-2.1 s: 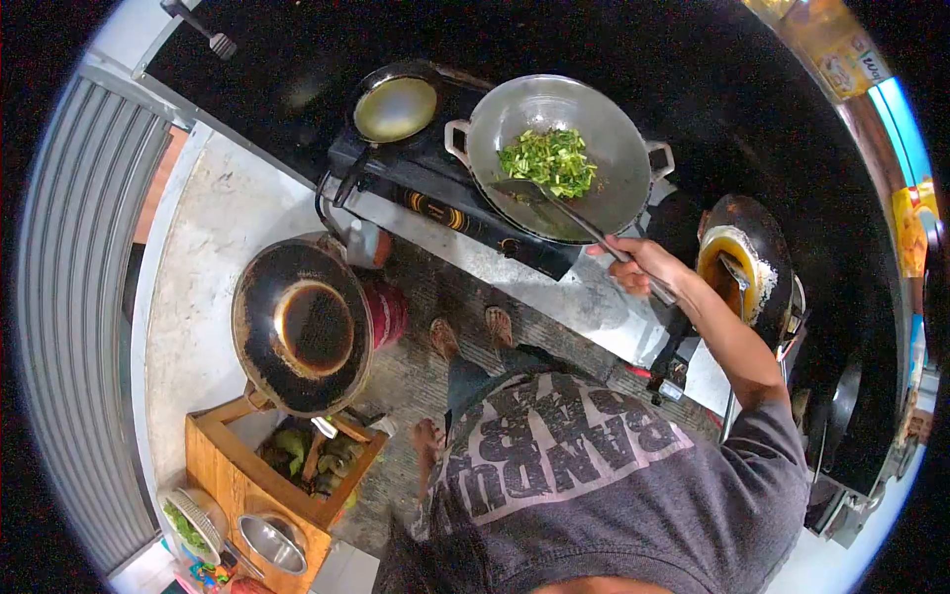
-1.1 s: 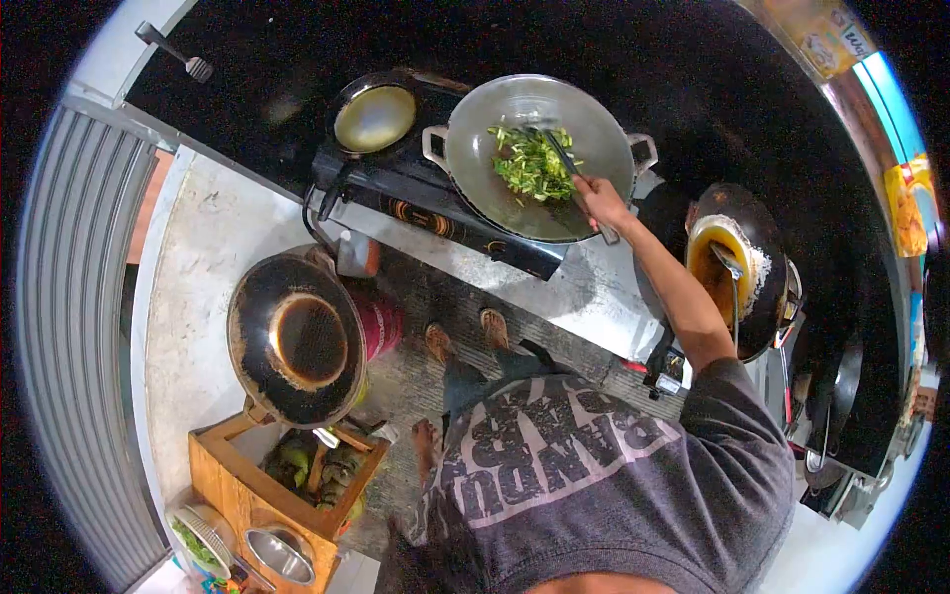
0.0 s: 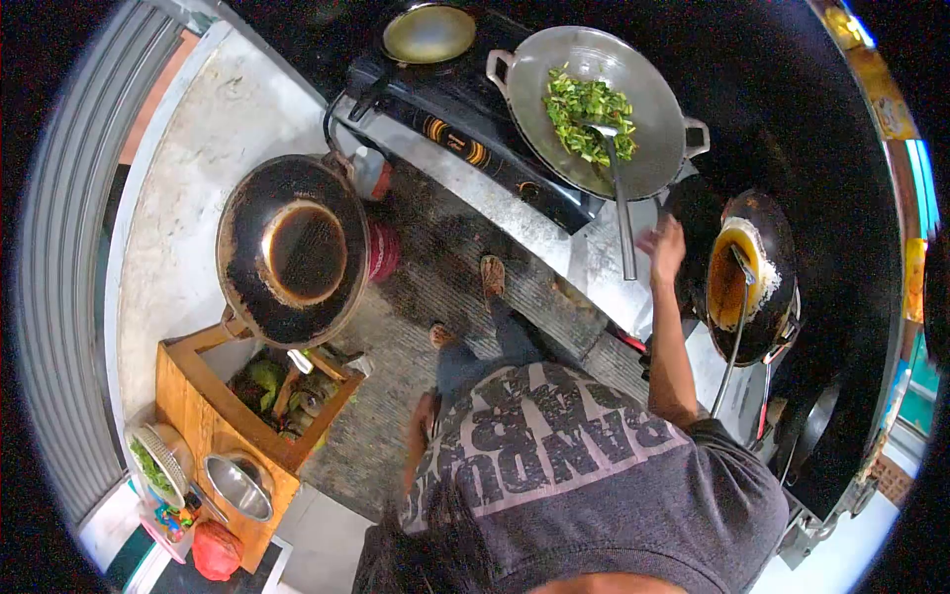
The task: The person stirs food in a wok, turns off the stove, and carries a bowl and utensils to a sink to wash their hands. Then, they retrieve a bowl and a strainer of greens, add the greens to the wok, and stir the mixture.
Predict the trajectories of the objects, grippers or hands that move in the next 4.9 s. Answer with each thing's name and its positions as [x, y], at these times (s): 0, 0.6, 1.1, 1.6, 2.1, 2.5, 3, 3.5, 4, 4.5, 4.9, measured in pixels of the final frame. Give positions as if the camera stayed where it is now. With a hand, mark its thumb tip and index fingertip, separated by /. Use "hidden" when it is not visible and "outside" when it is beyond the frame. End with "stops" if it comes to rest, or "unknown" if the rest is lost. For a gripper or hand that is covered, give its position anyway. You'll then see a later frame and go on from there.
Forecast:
shiny steel bowl: [239, 487] [239, 487] [239, 487] [239, 487] [239, 487] [239, 487] [239, 487] [239, 487] [244, 479] [250, 509] [258, 534]
left hand: [428, 398]/[427, 398] [413, 455]/[412, 457] [413, 443]/[414, 441] [422, 446]/[423, 444] [427, 449]/[429, 447] [423, 459]/[424, 457] [477, 486]/[472, 491] [426, 526]/[432, 521] [252, 546]/[253, 537] [266, 536]/[269, 527] [276, 559]/[278, 556]
right hand: [665, 227]/[658, 229] [532, 239]/[533, 255] [536, 187]/[529, 200] [547, 183]/[539, 194] [536, 291]/[531, 300] [537, 326]/[521, 329] [557, 247]/[550, 255] [359, 395]/[372, 392] [234, 458]/[237, 447] [171, 471]/[179, 462] [151, 456]/[153, 450]

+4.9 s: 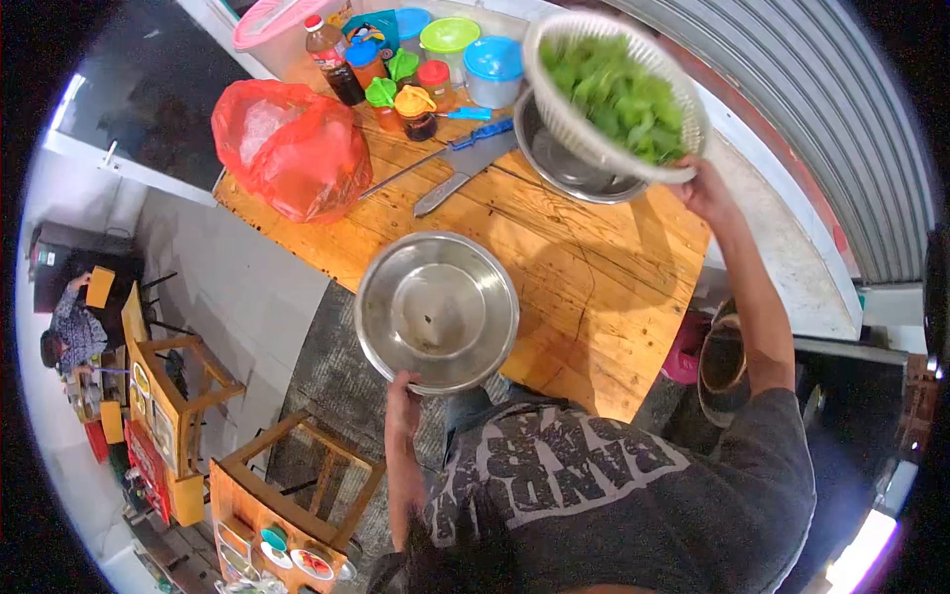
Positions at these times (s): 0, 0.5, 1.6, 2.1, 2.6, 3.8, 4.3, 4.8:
shiny steel bowl: [436, 312] [455, 269] [588, 115] [596, 146] [589, 149] outside outside outside
wider steel bowl: [572, 156] [572, 156] [572, 156] [606, 149] [600, 138] outside outside outside
white plastic strainer of leafy greens: [615, 98] [648, 114] [705, 317] [702, 310] [699, 304] outside outside outside
left hand: [408, 371]/[414, 371] [414, 324]/[420, 327] [537, 124]/[534, 131] [551, 140]/[535, 136] [556, 168]/[547, 155] outside outside outside
right hand: [683, 161]/[670, 155] [704, 192]/[692, 187] [732, 394]/[723, 384] [723, 395]/[717, 378] [739, 381]/[731, 369] outside outside outside

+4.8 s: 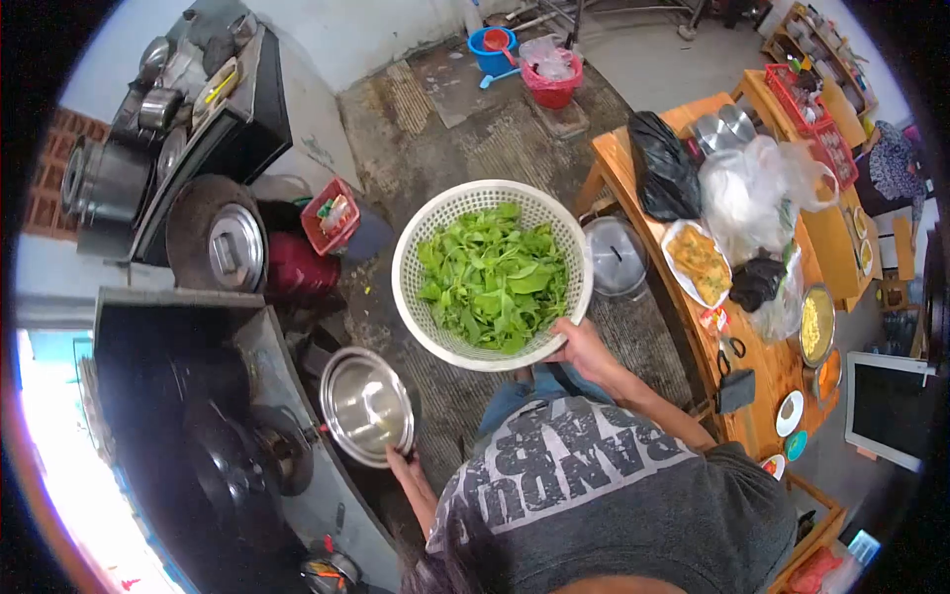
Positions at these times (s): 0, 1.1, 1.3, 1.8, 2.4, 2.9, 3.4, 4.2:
shiny steel bowl: [367, 405] outside outside outside outside outside outside outside
wider steel bowl: [367, 410] outside outside outside outside outside outside outside
white plastic strainer of leafy greens: [493, 275] [648, 31] [676, 32] outside outside outside outside outside
left hand: [392, 442]/[402, 439] outside outside outside outside outside outside outside
right hand: [558, 327]/[549, 316] [643, 48]/[640, 52] [674, 42]/[674, 48] [717, 10]/[710, 11] outside outside outside/[716, 3] outside

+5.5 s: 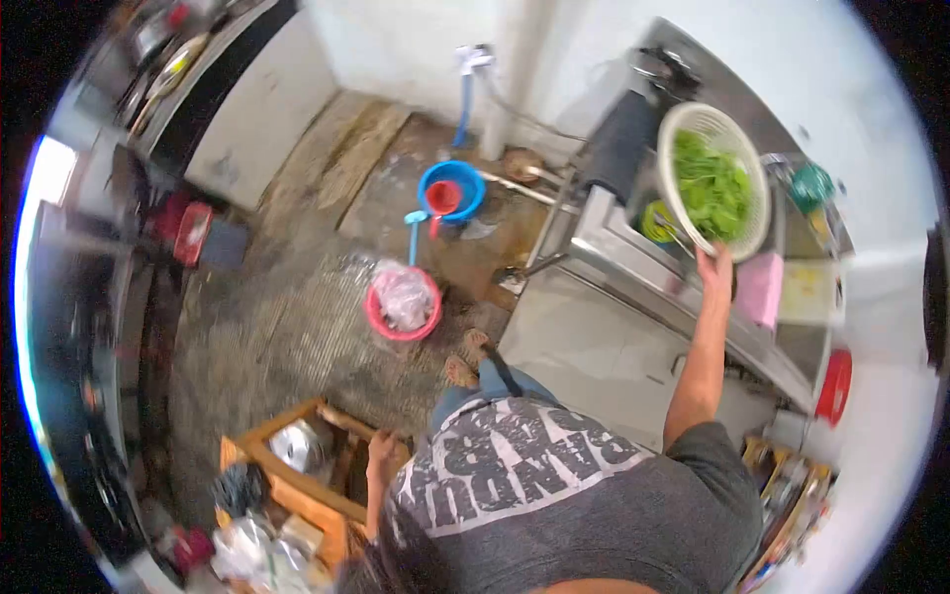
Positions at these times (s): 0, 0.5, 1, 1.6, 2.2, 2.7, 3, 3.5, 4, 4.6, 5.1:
white plastic strainer of leafy greens: [714, 183] [666, 142] [148, 256] [101, 415] [130, 501] [139, 549] [151, 574] outside outside stops
left hand: [397, 431]/[394, 429] [364, 428]/[368, 438] [228, 389]/[218, 386] [132, 420]/[136, 415] [147, 499]/[148, 497] [148, 541]/[152, 541] [157, 565]/[160, 566] outside outside outside [174, 570]/[178, 568]
right hand: [710, 239]/[708, 236] [712, 214]/[704, 216] [240, 230]/[249, 232] [112, 378]/[117, 377] [110, 406]/[112, 405] [110, 482]/[111, 480] [122, 488]/[123, 485] [116, 512]/[116, 509] [105, 506]/[99, 500] [95, 498]/[94, 497] [95, 495]/[94, 494]

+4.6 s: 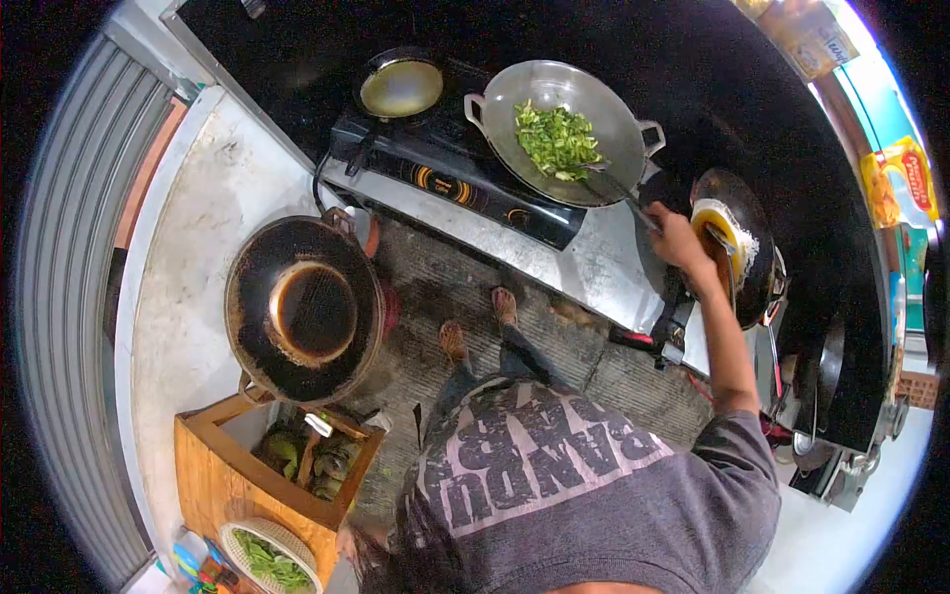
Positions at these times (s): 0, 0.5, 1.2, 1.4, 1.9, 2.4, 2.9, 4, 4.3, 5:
long metal spatula: [625, 198] [602, 144] [618, 162] [601, 129] [674, 185] [628, 129] [634, 129] [659, 176] [607, 181] [598, 182]
left hand: [341, 521]/[342, 515] [397, 463]/[399, 460] [432, 403]/[431, 404] [441, 414]/[441, 415] [450, 409]/[452, 406] [457, 415]/[457, 414] [452, 446]/[462, 446] [326, 566]/[328, 549] [319, 570]/[322, 554] [317, 564]/[320, 551]
right hand: [658, 231]/[652, 211] [629, 181]/[625, 160] [653, 196]/[644, 171] [632, 168]/[624, 144] [717, 202]/[702, 184] [680, 163]/[671, 149] [661, 128]/[665, 136] [679, 169]/[686, 181] [632, 186]/[638, 192] [612, 160]/[605, 150]

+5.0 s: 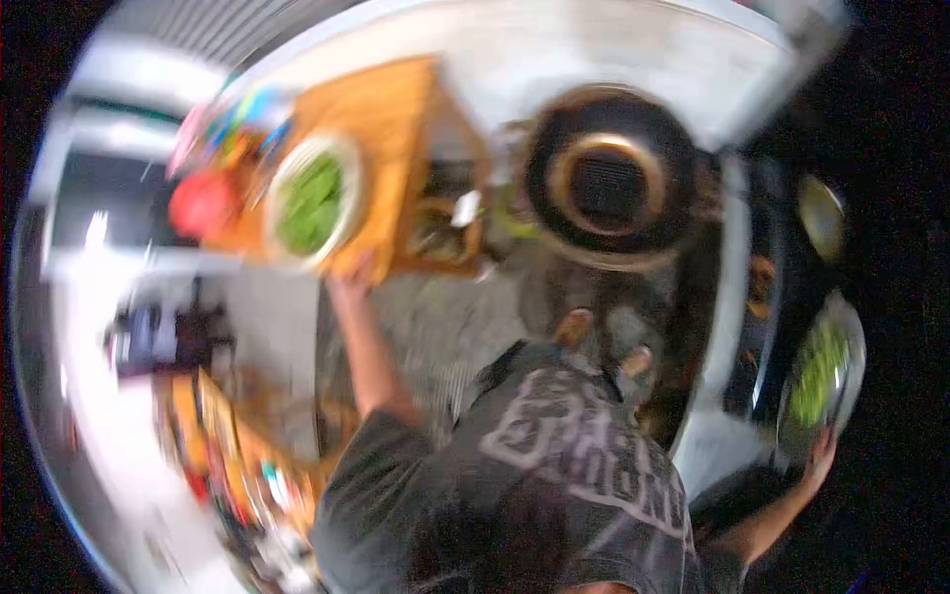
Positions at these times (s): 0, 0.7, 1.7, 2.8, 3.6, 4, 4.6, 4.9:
long metal spatula: [802, 426] [794, 418] [785, 438] stops
white plastic strainer of leafy greens: [313, 202] [311, 205] [875, 377] [883, 372] [884, 392] [905, 376] [916, 353] hidden
left hand: [330, 260]/[343, 257] [332, 225]/[340, 227] [825, 380]/[823, 376] [842, 377]/[840, 366] [839, 405]/[841, 380] [852, 388]/[850, 384] [867, 358]/[860, 348] [881, 344]/[875, 349]
right hand: [824, 433]/[827, 423] [770, 450]/[793, 449] [839, 392]/[884, 340] [854, 408]/[889, 372] [887, 402]/[890, 397] unknown

